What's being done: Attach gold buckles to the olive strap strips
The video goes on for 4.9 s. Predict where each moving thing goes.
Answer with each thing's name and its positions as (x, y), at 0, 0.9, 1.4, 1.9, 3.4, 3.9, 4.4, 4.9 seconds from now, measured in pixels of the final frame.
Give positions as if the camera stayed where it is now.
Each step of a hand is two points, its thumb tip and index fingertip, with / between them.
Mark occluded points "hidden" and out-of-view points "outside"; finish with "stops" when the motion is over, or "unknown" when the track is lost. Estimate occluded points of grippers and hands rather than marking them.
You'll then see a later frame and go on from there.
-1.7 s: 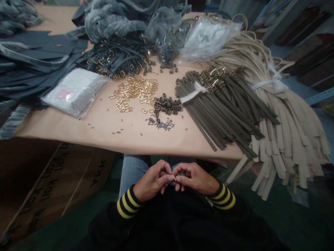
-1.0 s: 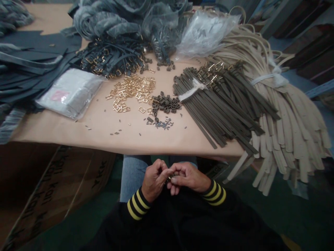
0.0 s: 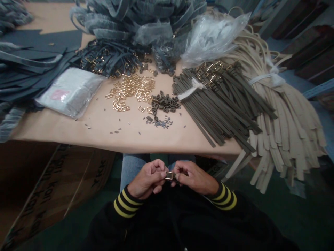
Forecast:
olive strap strip: (173, 192) (165, 163) (162, 141) (161, 141) (179, 141) (172, 145) (166, 149) (168, 162)
gold buckle: (169, 176) (164, 160) hidden hidden (164, 161) (160, 163) (155, 164) (151, 165)
small olive keeper loop: hidden hidden hidden (156, 122) (167, 154) hidden hidden hidden
left hand: (169, 174)/(163, 171) (166, 160)/(164, 164) (154, 145)/(153, 152) (155, 146)/(153, 152) (164, 158)/(165, 162) unknown
right hand: (176, 177)/(177, 179) (171, 165)/(166, 166) (152, 118)/(153, 120) (159, 123)/(155, 125) (169, 158)/(168, 159) unknown

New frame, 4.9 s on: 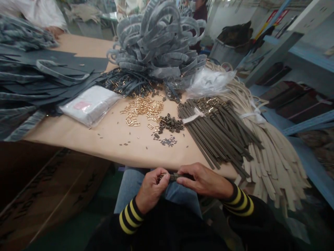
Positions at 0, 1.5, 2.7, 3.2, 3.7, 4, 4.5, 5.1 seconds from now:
olive strap strip: (175, 177) (227, 108) hidden hidden hidden hidden hidden hidden
olive strap strip: hidden hidden (203, 121) (166, 172) (167, 184) (162, 179) (205, 188) (169, 183)
left hand: (170, 174)/(168, 183) (166, 142)/(166, 142) (160, 146)/(163, 147) (165, 163)/(162, 173) (167, 173)/(165, 185) (143, 164)/(139, 174) (166, 184)/(165, 189) (168, 175)/(164, 182)
right hand: (178, 181)/(180, 184) (225, 105)/(224, 110) (202, 121)/(199, 124) (171, 177)/(170, 182) (168, 188)/(170, 187) (179, 194)/(181, 195) (235, 151)/(232, 157) (172, 187)/(174, 190)

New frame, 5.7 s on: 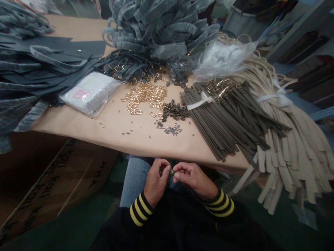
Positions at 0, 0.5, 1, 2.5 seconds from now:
olive strap strip: (172, 172) (173, 173) (170, 167) (168, 163)
left hand: (171, 167)/(171, 169) (171, 171)/(175, 176) (167, 166)/(169, 163) (163, 159)/(164, 157)
right hand: (174, 175)/(173, 174) (174, 175)/(172, 176) (176, 170)/(177, 173) (174, 168)/(172, 167)

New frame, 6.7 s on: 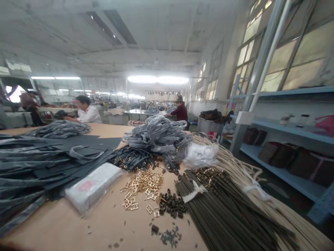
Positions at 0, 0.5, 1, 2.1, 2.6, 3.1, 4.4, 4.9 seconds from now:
gold buckle: (149, 209) (149, 209) (149, 209) hidden hidden hidden outside outside

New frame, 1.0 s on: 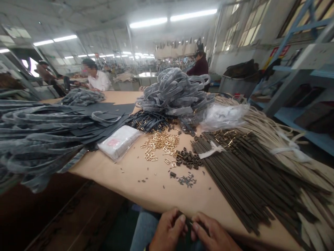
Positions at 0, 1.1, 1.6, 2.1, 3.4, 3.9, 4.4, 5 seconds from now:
olive strap strip: (188, 222) hidden hidden hidden (198, 250) (196, 245) (192, 241) outside
gold buckle: (167, 162) hidden hidden hidden outside outside outside outside

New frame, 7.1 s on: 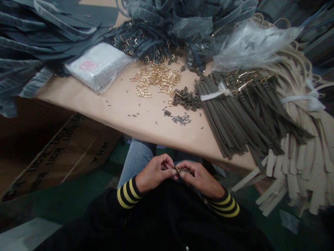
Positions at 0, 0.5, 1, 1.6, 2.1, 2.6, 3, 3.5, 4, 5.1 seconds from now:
olive strap strip: (177, 172) (178, 175) (177, 181) (178, 169) (176, 149) (176, 146) (171, 149) (177, 156) (177, 158) (175, 158)
gold buckle: (177, 171) (176, 173) (175, 174) (172, 166) hidden hidden hidden hidden hidden (168, 158)
left hand: (180, 172)/(175, 169) (181, 177)/(174, 169) (179, 175)/(170, 172) (179, 167)/(173, 165) (170, 145)/(166, 155) (166, 141)/(163, 151) (165, 146)/(162, 155) (173, 155)/(169, 162) (175, 158)/(170, 165) (168, 155)/(169, 155)
right hand: (178, 173)/(175, 173) (177, 175)/(176, 177) (180, 179)/(181, 179) (182, 170)/(181, 171) (182, 131)/(179, 132) (187, 109)/(186, 109) (174, 137)/(180, 137) (180, 155)/(183, 159) (179, 160)/(181, 163) (179, 157)/(180, 151)

